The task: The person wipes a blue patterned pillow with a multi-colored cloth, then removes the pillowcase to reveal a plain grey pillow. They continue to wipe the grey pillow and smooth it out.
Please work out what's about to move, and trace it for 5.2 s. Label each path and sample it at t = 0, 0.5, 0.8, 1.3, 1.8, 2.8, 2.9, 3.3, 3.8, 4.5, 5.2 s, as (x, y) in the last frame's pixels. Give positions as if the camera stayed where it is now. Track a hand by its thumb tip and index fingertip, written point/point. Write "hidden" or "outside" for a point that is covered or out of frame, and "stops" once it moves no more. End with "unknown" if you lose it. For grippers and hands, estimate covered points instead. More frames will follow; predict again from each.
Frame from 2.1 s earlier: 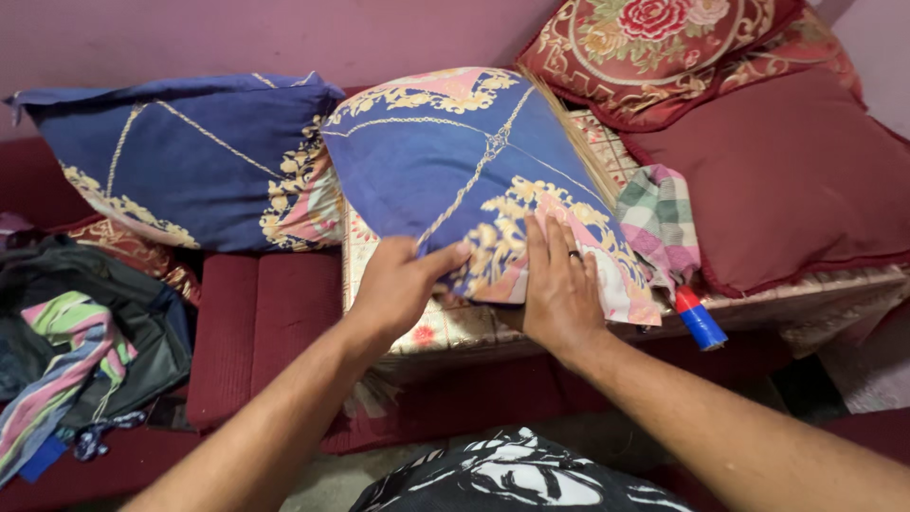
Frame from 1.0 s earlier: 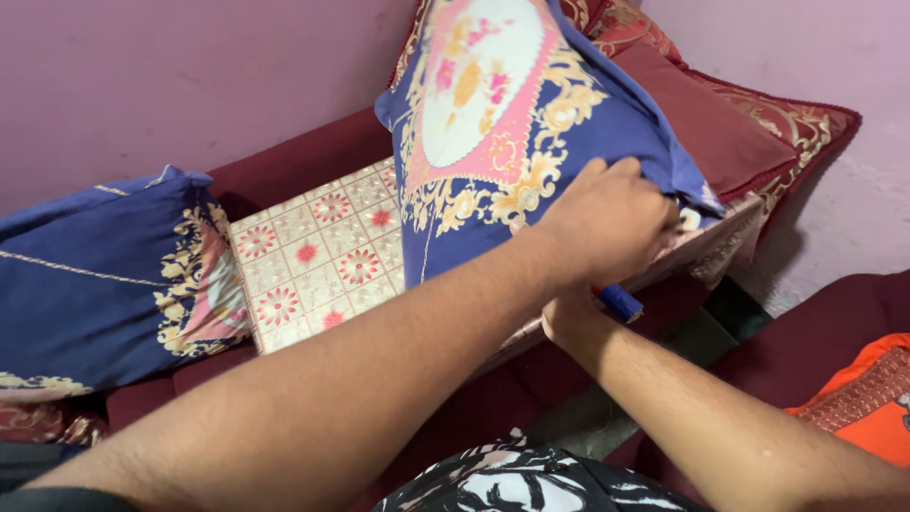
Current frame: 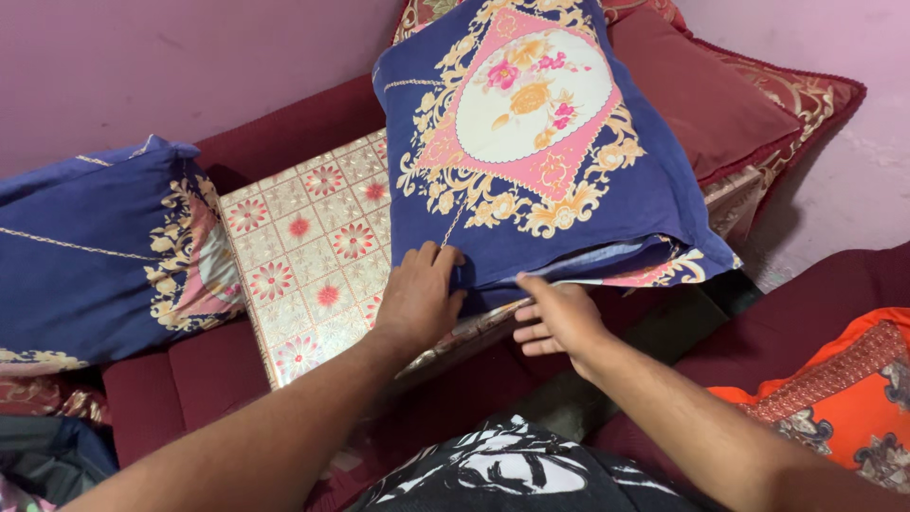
blue patterned pillowcase: (533, 149) (537, 155) (544, 157) (542, 155) (547, 155) (551, 156) (552, 156) (546, 142) (528, 156) (520, 157) (509, 168)
plain grey pillow: hidden hidden hidden (580, 261) (561, 273) (553, 271) (559, 262) (558, 253) (520, 272) (474, 312) (458, 317)
left hand: (459, 298)/(457, 263) (439, 300)/(431, 283) (433, 276)/(425, 271) (443, 271)/(423, 266) (425, 308)/(398, 291) (431, 316)/(428, 332) (422, 319)/(417, 318) (406, 303)/(396, 291) (346, 253)/(349, 254) (429, 301)/(392, 346) (543, 306)/(562, 319)
right hand: (521, 276)/(523, 295) (500, 316)/(500, 276) (487, 316)/(479, 266) (477, 291)/(475, 264) (481, 327)/(472, 261) (465, 311)/(469, 305) (463, 307)/(468, 295) (453, 285)/(465, 278) (410, 287)/(419, 276) (578, 303)/(581, 268) (594, 309)/(655, 247)

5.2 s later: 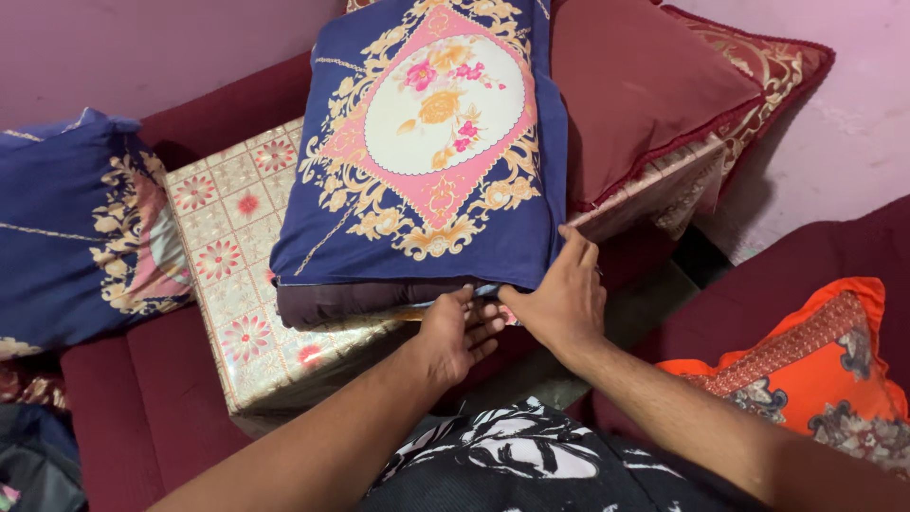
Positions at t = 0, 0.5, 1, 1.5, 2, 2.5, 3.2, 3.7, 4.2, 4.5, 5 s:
plain grey pillow: (384, 299) (384, 292) (385, 295) (392, 291) (400, 286) (409, 281) (404, 285) (405, 276) (409, 268) (400, 277) (405, 271)
left hand: (469, 288)/(488, 300) (475, 301)/(476, 313) (488, 276)/(495, 288) (478, 275)/(493, 295) (479, 261)/(491, 283) (476, 258)/(474, 278) (490, 259)/(508, 287) (486, 246)/(490, 285) (466, 246)/(468, 291) (468, 247)/(479, 278) (507, 232)/(521, 262)
right hand: (507, 290)/(566, 229) (495, 269)/(539, 205) (522, 280)/(540, 217) (533, 274)/(537, 258) (548, 240)/(546, 225) (557, 201)/(547, 188) (507, 255)/(521, 216) (519, 219)/(530, 190) (513, 199)/(530, 181) (536, 245)/(549, 203) (540, 225)/(545, 199)

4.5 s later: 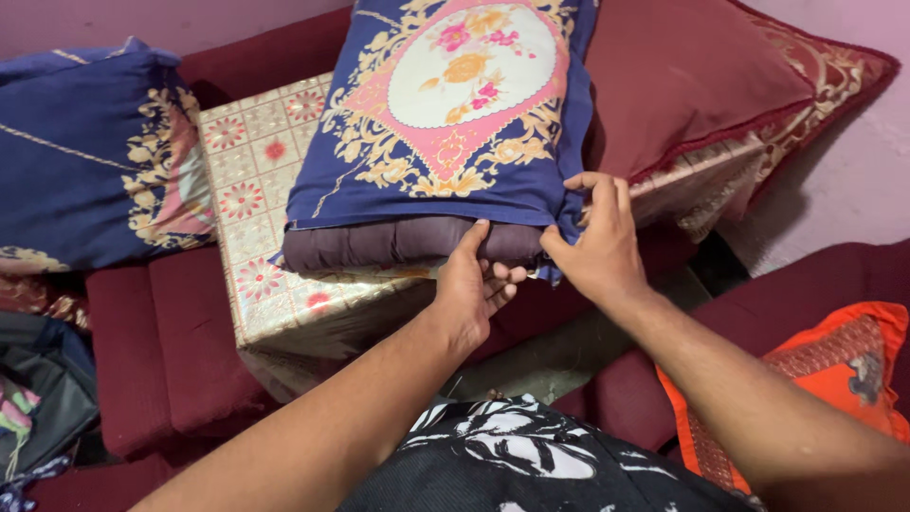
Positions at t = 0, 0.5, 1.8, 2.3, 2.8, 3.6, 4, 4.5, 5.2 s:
blue patterned pillowcase: (448, 102) (448, 104) (458, 87) (448, 95) (450, 93) (447, 75) (456, 69) (458, 77) (474, 86)
plain grey pillow: (409, 243) (415, 238) (424, 229) (408, 237) (414, 234) (417, 212) (419, 203) (452, 234) (477, 237)
left hand: (482, 221)/(490, 255) (525, 211)/(536, 244) (511, 209)/(503, 249) (523, 188)/(527, 221) (532, 226)/(522, 242) (508, 243)/(504, 265) (509, 250)/(504, 278) (424, 274)/(424, 295) (316, 223)/(324, 230)
right hand: (553, 226)/(573, 182) (560, 206)/(569, 179) (558, 158)/(569, 146) (553, 208)/(563, 172) (547, 179)/(565, 169) (534, 115)/(548, 112) (540, 115)/(552, 108) (559, 157)/(569, 111) (314, 278)/(324, 253)

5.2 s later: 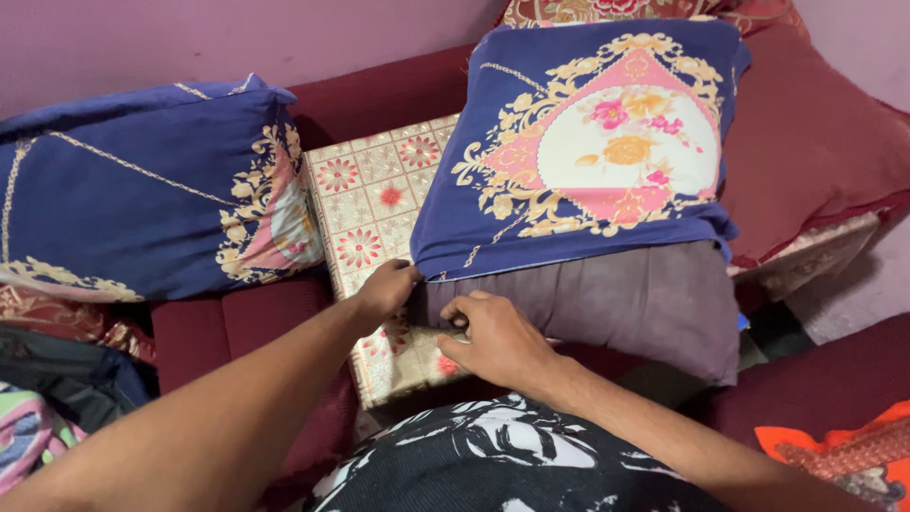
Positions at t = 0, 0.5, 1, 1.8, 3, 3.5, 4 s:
blue patterned pillowcase: (590, 145) (577, 150) (570, 156) (572, 117) (562, 142) (538, 159) (536, 163)
plain grey pillow: (597, 302) (604, 309) (607, 308) (594, 267) (518, 305) (429, 286) (421, 290)
left hand: (416, 271)/(415, 274) (430, 277)/(449, 296) (427, 253)/(438, 271) (442, 154)/(443, 166) (409, 232)/(420, 261) (356, 174)/(347, 200) (496, 256)/(470, 223)
right hand: (445, 343)/(452, 314) (430, 353)/(436, 280) (448, 334)/(428, 293) (493, 323)/(470, 275) (612, 277)/(688, 269) (525, 308)/(577, 304) (564, 316)/(581, 310)

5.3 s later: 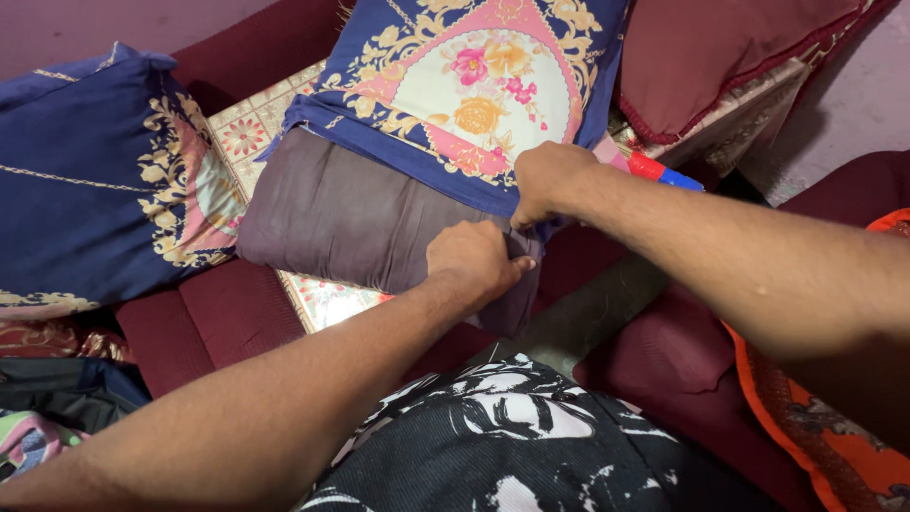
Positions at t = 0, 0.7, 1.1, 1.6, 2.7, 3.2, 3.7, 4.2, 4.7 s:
blue patterned pillowcase: (462, 92) (459, 89) (458, 87) (452, 88) (451, 79) (453, 80) (461, 62) (467, 55) (481, 57)
left hand: (533, 265)/(493, 253) (518, 262)/(491, 256) (516, 260)/(491, 256) (516, 259)/(494, 253) (519, 261)/(499, 256) (517, 257)/(505, 268) (501, 249)/(485, 268) (467, 267)/(450, 285) (480, 285)/(453, 293)
right hand: (523, 230)/(544, 203) (525, 236)/(537, 209) (525, 240)/(540, 212) (519, 245)/(539, 209) (529, 243)/(536, 204) (533, 226)/(536, 186) (535, 181)/(544, 159) (538, 160)/(539, 149) (547, 176)/(559, 163)

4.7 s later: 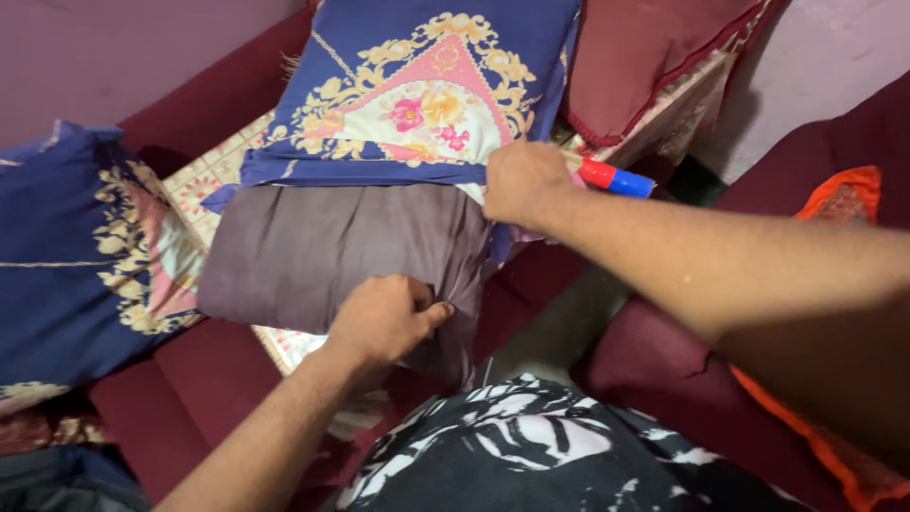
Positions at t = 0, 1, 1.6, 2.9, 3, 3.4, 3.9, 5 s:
blue patterned pillowcase: (419, 92) (454, 102) (446, 89) (429, 94) (429, 94) (437, 93) (431, 92) (427, 92)
plain grey pillow: (348, 263) (364, 269) (370, 274) (358, 268) (358, 269) (353, 262) (343, 262) (348, 275)
left hand: (448, 310)/(424, 321) (485, 235)/(451, 223) (487, 233)/(470, 240) (490, 258)/(489, 251) (486, 259)/(488, 254) (483, 258)/(465, 240) (468, 262)/(441, 264) (422, 247)/(401, 266)
right hand: (500, 195)/(510, 181) (485, 196)/(492, 169) (501, 165)/(513, 149) (508, 242)/(520, 208) (507, 238)/(518, 207) (514, 200)/(522, 192) (512, 178)/(522, 165) (396, 201)/(397, 154)

